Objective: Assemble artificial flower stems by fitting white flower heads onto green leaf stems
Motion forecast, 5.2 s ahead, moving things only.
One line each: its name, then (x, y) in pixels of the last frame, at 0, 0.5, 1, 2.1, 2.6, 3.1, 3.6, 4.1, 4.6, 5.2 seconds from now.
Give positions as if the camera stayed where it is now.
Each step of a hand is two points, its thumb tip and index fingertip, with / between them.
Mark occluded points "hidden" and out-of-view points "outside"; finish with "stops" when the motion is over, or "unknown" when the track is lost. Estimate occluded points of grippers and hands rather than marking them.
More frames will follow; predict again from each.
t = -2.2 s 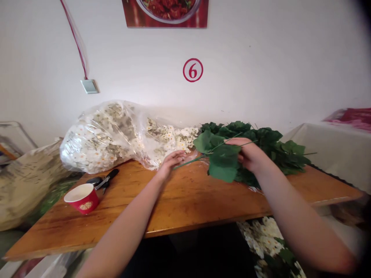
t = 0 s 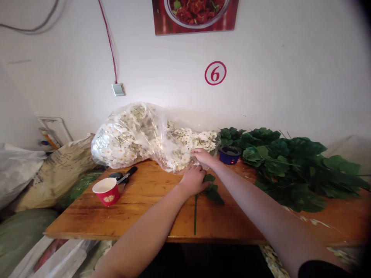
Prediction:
white flower cluster: hidden (194, 149) (220, 158) (194, 165) (192, 165) (193, 166) (198, 161) (205, 158) (228, 141) (230, 146)
left hand: (211, 184)/(205, 176) (212, 181)/(203, 175) (199, 163)/(199, 156) (200, 166)/(201, 166) (200, 168)/(199, 166) (200, 167)/(200, 169) (203, 169)/(197, 154) (199, 164)/(196, 158) (200, 172)/(196, 176) (197, 170)/(201, 167)
right hand: (194, 155)/(190, 155) (197, 148)/(195, 148) (219, 150)/(219, 154) (200, 164)/(199, 161) (195, 172)/(193, 158) (202, 165)/(196, 165) (205, 163)/(199, 162) (214, 158)/(208, 157) (233, 143)/(232, 138) (237, 146)/(233, 145)

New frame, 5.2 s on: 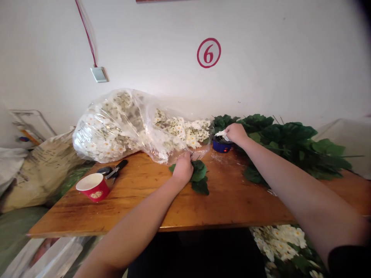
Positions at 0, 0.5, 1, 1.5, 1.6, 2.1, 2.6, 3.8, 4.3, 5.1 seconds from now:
white flower cluster: (222, 134) (225, 132) (213, 147) (211, 149) (212, 149) (211, 149) (209, 149) (201, 154) (199, 155) (203, 150)
left hand: (188, 161)/(192, 158) (193, 158)/(193, 158) (195, 163)/(195, 164) (196, 165)/(196, 167) (196, 165)/(196, 167) (196, 164)/(196, 166) (197, 165)/(196, 167) (198, 166)/(197, 167) (196, 166)/(197, 168) (194, 156)/(193, 161)
right hand: (230, 135)/(225, 133) (232, 132)/(228, 131) (218, 150)/(216, 146) (216, 152)/(214, 149) (216, 153)/(214, 149) (216, 153)/(214, 149) (210, 155)/(210, 150) (204, 161)/(207, 158) (204, 162)/(204, 159) (205, 154)/(208, 154)

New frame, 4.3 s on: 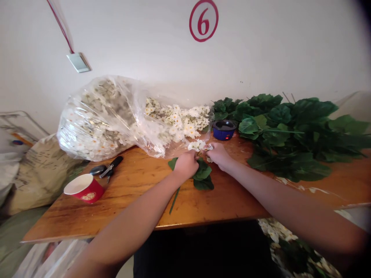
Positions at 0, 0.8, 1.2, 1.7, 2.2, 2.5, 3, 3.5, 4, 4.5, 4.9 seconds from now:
white flower cluster: (198, 146) (201, 139) (200, 141) (191, 145) (192, 144) (197, 144) hidden hidden hidden hidden hidden
white flower cluster: hidden hidden hidden hidden (186, 119) (193, 122) (193, 151) (189, 144) (187, 145) (188, 146) (190, 142)
left hand: (194, 158)/(196, 160) (191, 147)/(191, 153) (183, 145)/(185, 149) (183, 148)/(184, 153) (184, 149)/(186, 152) (185, 149)/(185, 144) (191, 154)/(192, 154) (191, 151)/(193, 151) (189, 151)/(192, 151) (190, 150)/(195, 147) (194, 152)/(194, 148)
right hand: (203, 153)/(203, 150) (203, 144)/(208, 143) (204, 143)/(207, 143) (188, 133)/(183, 130) (184, 123)/(181, 120) (202, 118)/(200, 118) (191, 147)/(186, 150) (195, 150)/(192, 137) (190, 154)/(189, 138) (193, 152)/(187, 136) (197, 145)/(193, 147)

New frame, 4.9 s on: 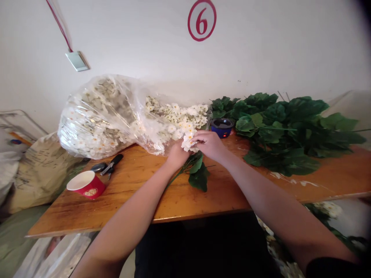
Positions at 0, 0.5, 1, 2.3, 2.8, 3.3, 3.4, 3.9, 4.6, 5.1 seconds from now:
green leaf stem: (196, 168) (195, 176) (191, 180) (190, 180) (190, 180) (189, 178) stops
white flower cluster: (188, 140) (212, 122) (222, 117) (223, 115) (224, 116) (219, 132) (218, 133) (218, 136) (217, 137) (212, 134)
left hand: (192, 149)/(192, 145) (209, 157)/(205, 162) (204, 162)/(201, 161) (203, 156)/(200, 158) (202, 156)/(201, 159) (200, 154)/(199, 156) stops
right hand: (195, 143)/(191, 144) (210, 122)/(212, 123) (222, 119)/(224, 117) (223, 117)/(227, 114) (224, 118)/(228, 116) (216, 132)/(218, 134) (215, 135)/(218, 136) (215, 137)/(219, 138) (214, 137)/(218, 138) (210, 144)/(208, 138)

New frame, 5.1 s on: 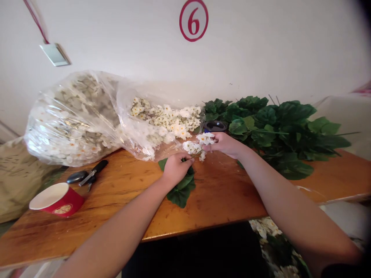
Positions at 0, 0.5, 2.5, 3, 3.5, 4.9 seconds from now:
green leaf stem: (181, 186) (180, 187) (173, 176) (172, 168) (170, 164) (174, 175)
white flower cluster: (206, 139) (201, 143) (186, 135) (185, 133) (183, 134) hidden
white flower cluster: hidden hidden (180, 116) (199, 126) (194, 131) (174, 149)
left hand: (192, 159)/(193, 163) (193, 161)/(190, 166) (182, 153)/(182, 158) (178, 145)/(180, 150) (164, 138)/(167, 144) (179, 153)/(181, 151)
right hand: (204, 149)/(201, 142) (197, 152)/(199, 147) (188, 117)/(183, 117) (201, 131)/(197, 122) (196, 139)/(190, 128) (178, 162)/(180, 137)

